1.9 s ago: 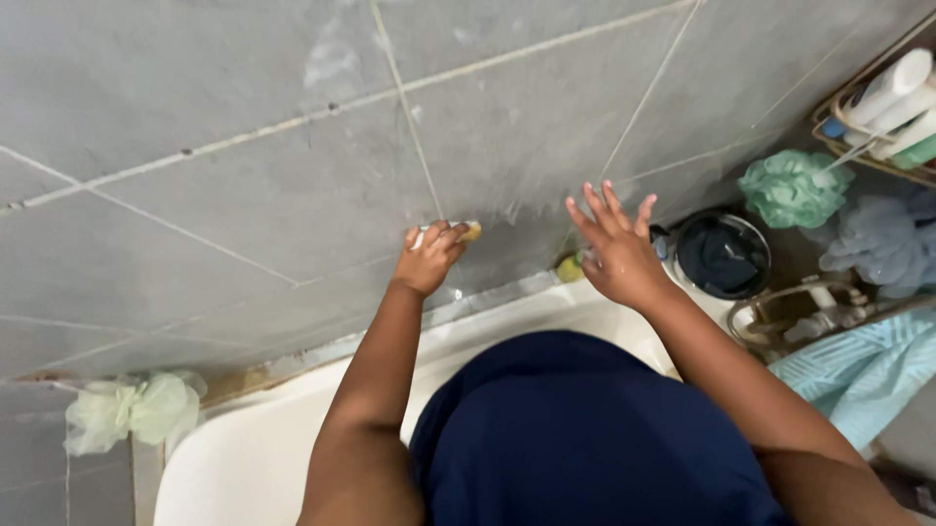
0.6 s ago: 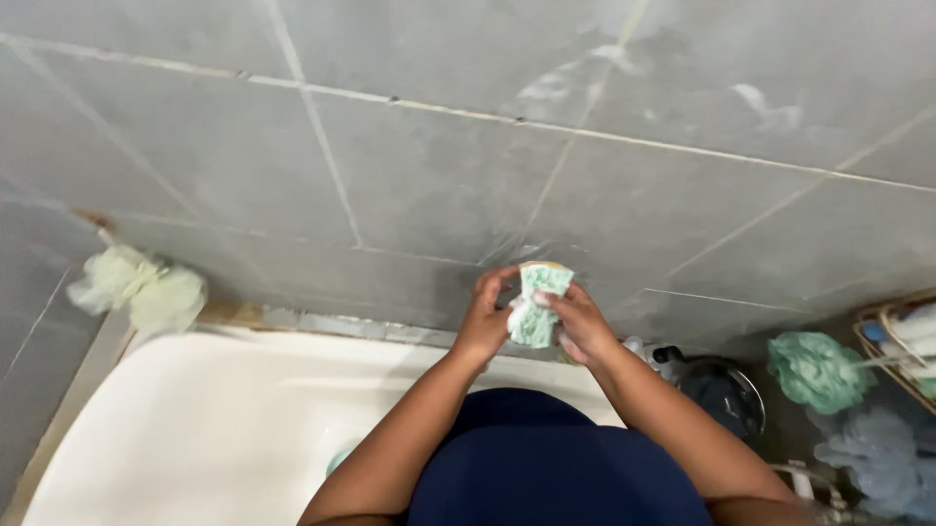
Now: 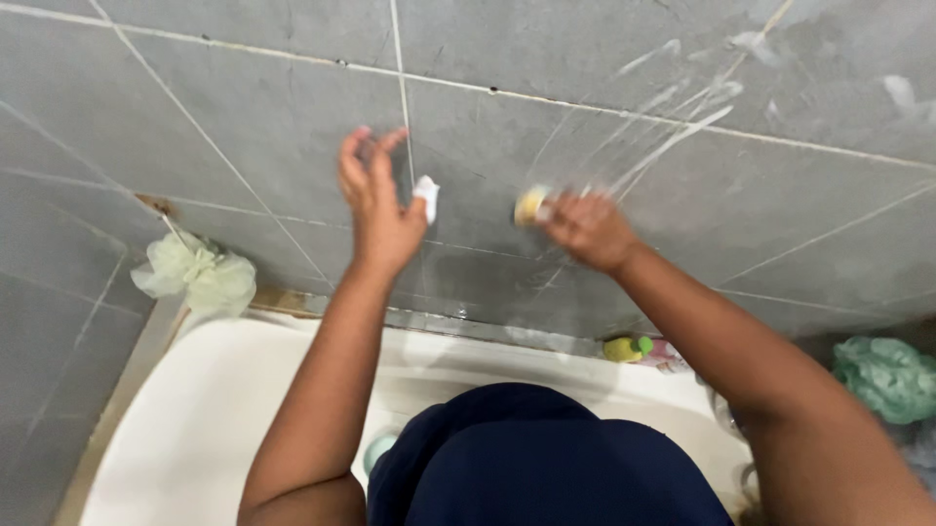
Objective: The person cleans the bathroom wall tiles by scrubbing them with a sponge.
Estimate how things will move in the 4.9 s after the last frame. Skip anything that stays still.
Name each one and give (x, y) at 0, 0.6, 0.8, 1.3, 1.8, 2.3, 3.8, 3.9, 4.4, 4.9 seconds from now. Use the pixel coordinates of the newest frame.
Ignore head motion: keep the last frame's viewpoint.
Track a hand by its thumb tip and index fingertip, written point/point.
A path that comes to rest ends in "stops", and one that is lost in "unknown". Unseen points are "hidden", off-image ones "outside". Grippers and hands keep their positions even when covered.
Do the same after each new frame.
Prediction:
yellow and green sponge: (540, 206) (503, 199) (531, 59) (446, 121) (440, 207) (445, 226) (564, 221) (559, 239) (536, 268) (500, 247)
left hand: (423, 195)/(403, 134) (402, 184)/(385, 107) (403, 190)/(385, 113) (403, 195)/(386, 123) (377, 169)/(398, 127) (370, 167)/(399, 129) (405, 179)/(384, 115) (404, 180)/(383, 117) (401, 191)/(384, 125) (413, 309)/(391, 244)
right hand: (553, 219)/(538, 214) (520, 217)/(495, 205) (544, 113)/(531, 87) (462, 160)/(436, 132) (461, 235)/(436, 210) (461, 248)/(439, 227) (571, 232)/(555, 218) (574, 255)/(552, 243) (551, 277)/(532, 268) (515, 256)/(498, 247)

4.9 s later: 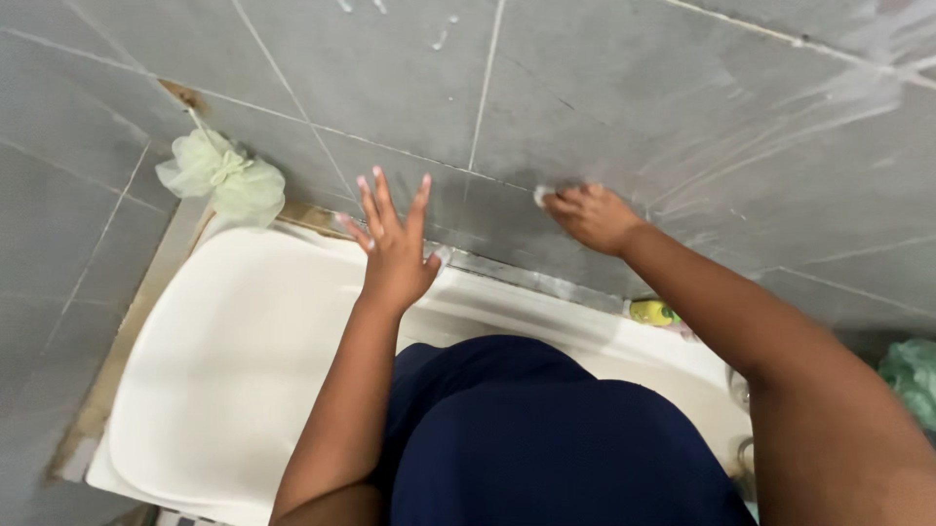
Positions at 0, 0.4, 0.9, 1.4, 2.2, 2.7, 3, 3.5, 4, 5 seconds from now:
yellow and green sponge: (547, 197) (488, 161) (500, 177) (493, 129) outside (643, 37) (580, 119) (585, 78) (534, 69) (453, 21)
left hand: (441, 256)/(427, 177) (427, 280)/(404, 216) (437, 293)/(412, 233) (437, 304)/(402, 243) (453, 298)/(419, 238) (463, 297)/(432, 235) (465, 297)/(435, 235) (464, 296)/(433, 234) (463, 302)/(440, 236) (456, 294)/(423, 234)
right hand: (563, 211)/(545, 197) (514, 176)/(489, 155) (515, 184)/(496, 167) (517, 131)/(497, 109) (628, 71)/(606, 51) (639, 97)/(626, 75) (612, 133)/(597, 115) (615, 119)/(598, 93) (570, 117)/(546, 94) (482, 85)/(455, 60)

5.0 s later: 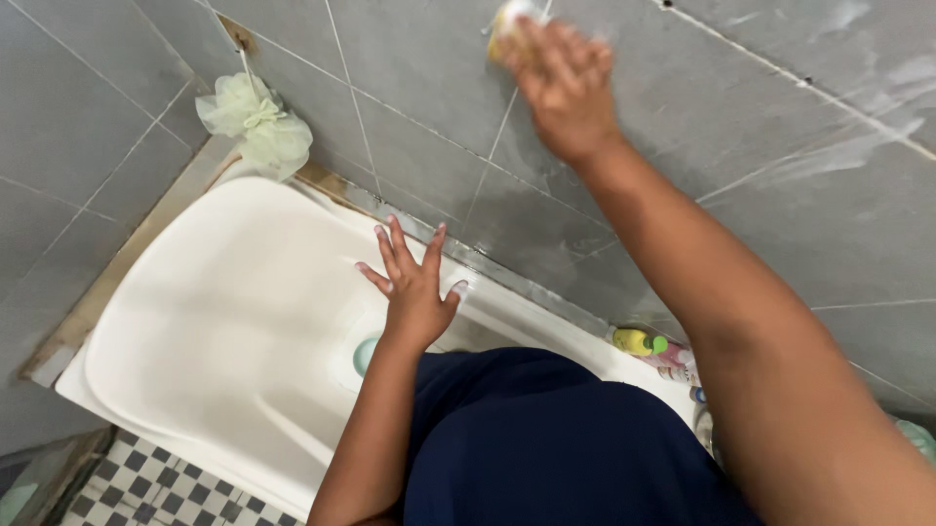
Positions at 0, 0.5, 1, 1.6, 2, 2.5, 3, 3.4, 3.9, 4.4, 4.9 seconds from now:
yellow and green sponge: (515, 31) (509, 105) (628, 75) (653, 151) (771, 97) (683, 156) (620, 164) (665, 202) (679, 190) (549, 166) (525, 171)
left hand: (464, 290)/(443, 226) (457, 291)/(437, 228) (487, 281)/(476, 214) (493, 280)/(497, 209) (532, 269)/(556, 210) (687, 225)/(660, 164) (612, 198)/(596, 166) (646, 233)/(632, 206) (639, 221)/(644, 193) (555, 194)/(544, 173) (529, 182)/(516, 170)
right hand: (529, 96)/(509, 68) (530, 156)/(514, 137) (626, 129)/(614, 106) (657, 183)/(644, 169) (758, 142)/(741, 113) (676, 217)/(700, 179) (870, 219)/outside (865, 223)/outside (878, 228)/outside (882, 240)/outside (894, 245)/outside

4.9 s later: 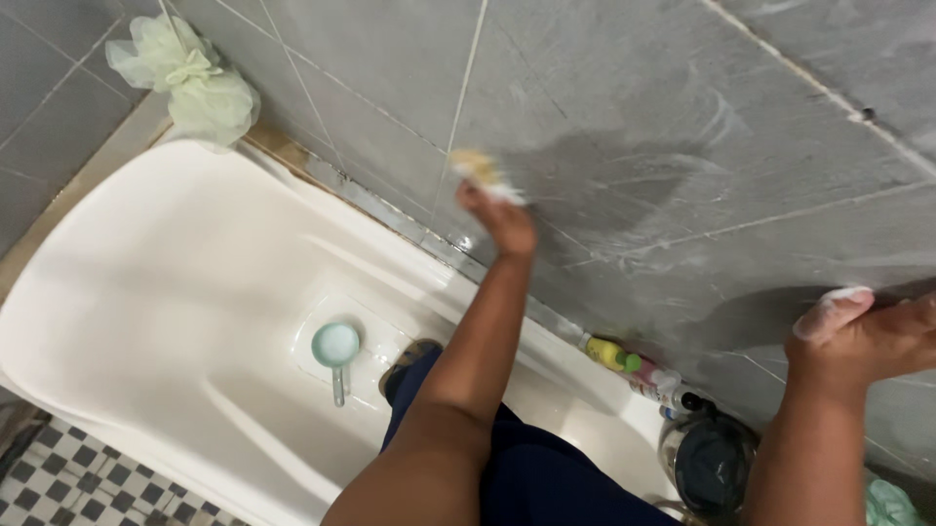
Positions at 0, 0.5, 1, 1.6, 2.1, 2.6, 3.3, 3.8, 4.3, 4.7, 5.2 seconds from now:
yellow and green sponge: (483, 174) (511, 212) (537, 236) (554, 173) (624, 110) (740, 132) outside outside (680, 15) (509, 31) (454, 94)
left hand: (486, 187)/(475, 171) (522, 227)/(510, 208) (547, 248)/(534, 236) (564, 202)/(549, 181) (592, 125)/(589, 107) (663, 137)/(649, 87) (539, 46)/outside (617, 44)/outside (644, 64)/(626, 29) (529, 97)/(518, 45) (465, 123)/(458, 103)
right hand: (851, 297)/outside (852, 286)/outside (848, 278)/outside (825, 266)/(917, 242) (815, 257)/(914, 229) (818, 262)/(910, 235) (818, 263)/(906, 238) (825, 263)/(912, 242) (817, 267)/(901, 250) (822, 265)/(914, 246) (834, 267)/(932, 247)

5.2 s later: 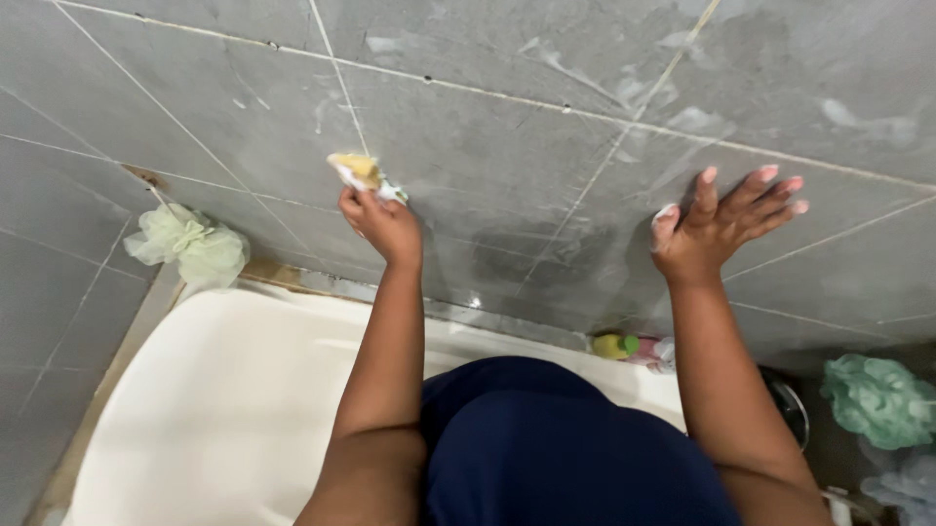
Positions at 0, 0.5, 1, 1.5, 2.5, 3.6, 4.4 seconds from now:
yellow and green sponge: (363, 174) (380, 194) (389, 204) (411, 217) (540, 250) (472, 140) (387, 207)
left hand: (378, 191)/(369, 179) (403, 220)/(390, 208) (400, 221)/(387, 211) (423, 232)/(408, 219) (524, 273)/(519, 236) (405, 361)/(351, 321) (350, 325)/(322, 275)
right hand: (672, 202)/(711, 165) (681, 208)/(717, 172) (677, 205)/(715, 172) (673, 203)/(709, 168) (618, 224)/(645, 181) (500, 172)/(478, 155) (401, 230)/(390, 218)

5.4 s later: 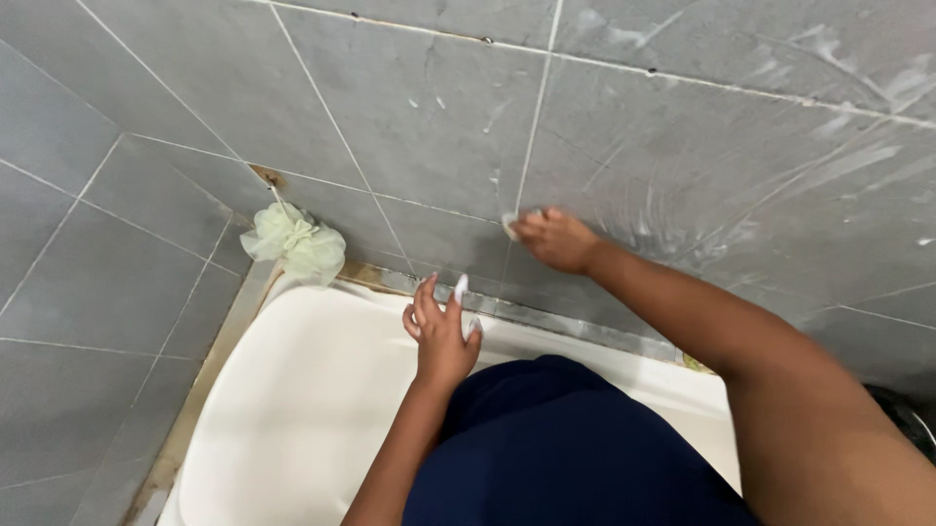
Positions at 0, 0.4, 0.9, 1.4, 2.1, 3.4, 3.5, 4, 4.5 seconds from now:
yellow and green sponge: (512, 225) (541, 240) (574, 242) (604, 246) (687, 138) (600, 281) (622, 302) (618, 297) (585, 308)
left hand: (478, 328)/(463, 282) (481, 329)/(469, 281) (489, 329)/(481, 281) (491, 332)/(482, 285) (531, 343)/(517, 298) (581, 499)/(541, 455) (573, 501)/(534, 456) (556, 451)/(535, 411) (539, 406)/(526, 374)
right hand: (536, 244)/(514, 226) (561, 254)/(546, 241) (586, 255)/(563, 234) (618, 265)/(601, 252) (704, 174)/(687, 166) (630, 299)/(606, 286) (648, 316)/(628, 303) (634, 311)/(610, 292) (602, 326)/(586, 310)

